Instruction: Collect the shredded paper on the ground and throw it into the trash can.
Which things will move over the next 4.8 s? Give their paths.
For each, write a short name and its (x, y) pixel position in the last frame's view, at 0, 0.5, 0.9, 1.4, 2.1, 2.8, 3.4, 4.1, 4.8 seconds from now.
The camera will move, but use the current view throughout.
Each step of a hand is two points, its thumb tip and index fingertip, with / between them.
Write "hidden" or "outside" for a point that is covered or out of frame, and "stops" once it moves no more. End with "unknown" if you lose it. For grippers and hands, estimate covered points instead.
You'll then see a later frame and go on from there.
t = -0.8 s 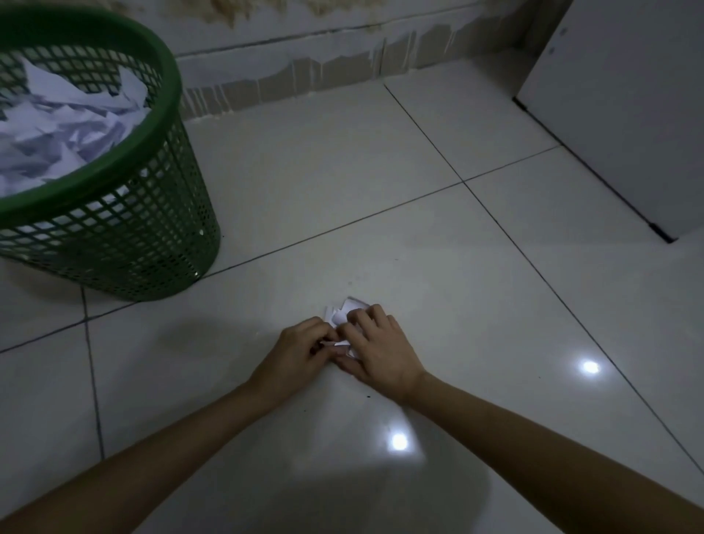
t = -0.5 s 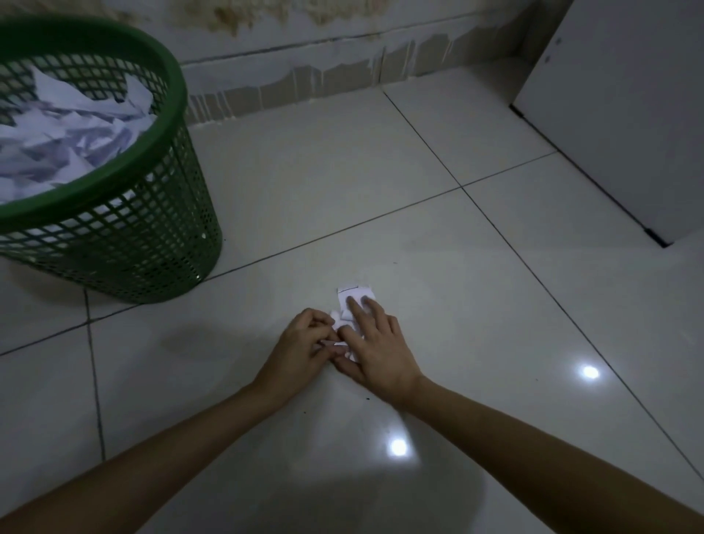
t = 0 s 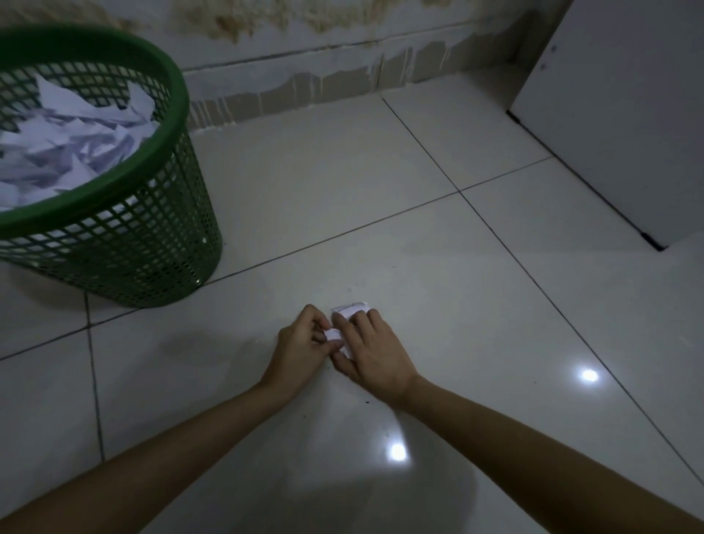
bunch of white paper scraps: (345, 326) (340, 335) (340, 333) (394, 323) (360, 366) (363, 354) (380, 336) (380, 342) (398, 342)
small white paper scrap: hidden hidden hidden hidden outside (320, 454) (349, 355) (356, 351) (341, 330)
left hand: (337, 339)/(326, 332) (342, 335)/(325, 322) (330, 326)/(321, 323) (331, 310)/(343, 321) (313, 491)/(305, 454) (322, 452)/(326, 431) (353, 355)/(355, 324) (342, 338)/(343, 347) (332, 318)/(337, 323)
right hand: (330, 343)/(336, 314) (333, 344)/(341, 328) (339, 332)/(351, 336) (400, 298)/(394, 314) (353, 343)/(352, 358) (356, 336)/(356, 338) (391, 306)/(387, 323) (391, 308)/(390, 326) (406, 313)/(401, 326)

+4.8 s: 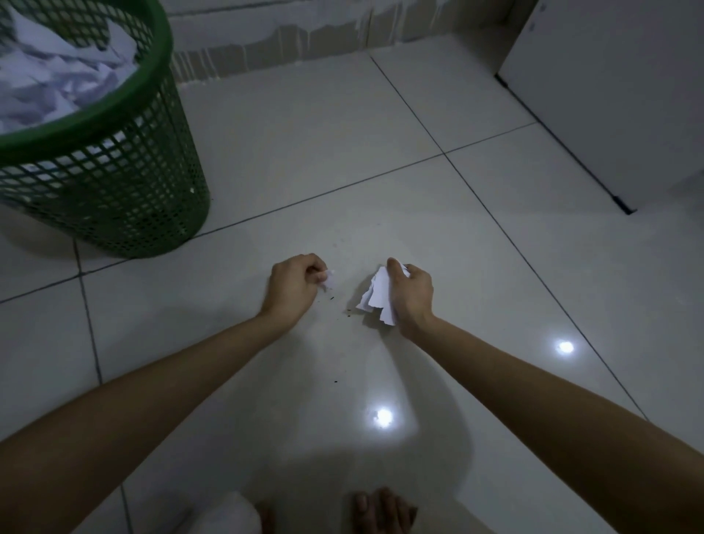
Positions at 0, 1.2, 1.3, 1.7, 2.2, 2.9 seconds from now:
bunch of white paper scraps: (381, 294) outside (26, 68) stops
green plastic mesh trash can: (86, 130) (86, 130) (86, 130) (86, 130) (12, 121) outside
left hand: (318, 270)/(323, 276) outside outside (9, 43)/(1, 36) outside outside
right hand: (388, 266)/(384, 278) outside outside (31, 5)/outside outside outside

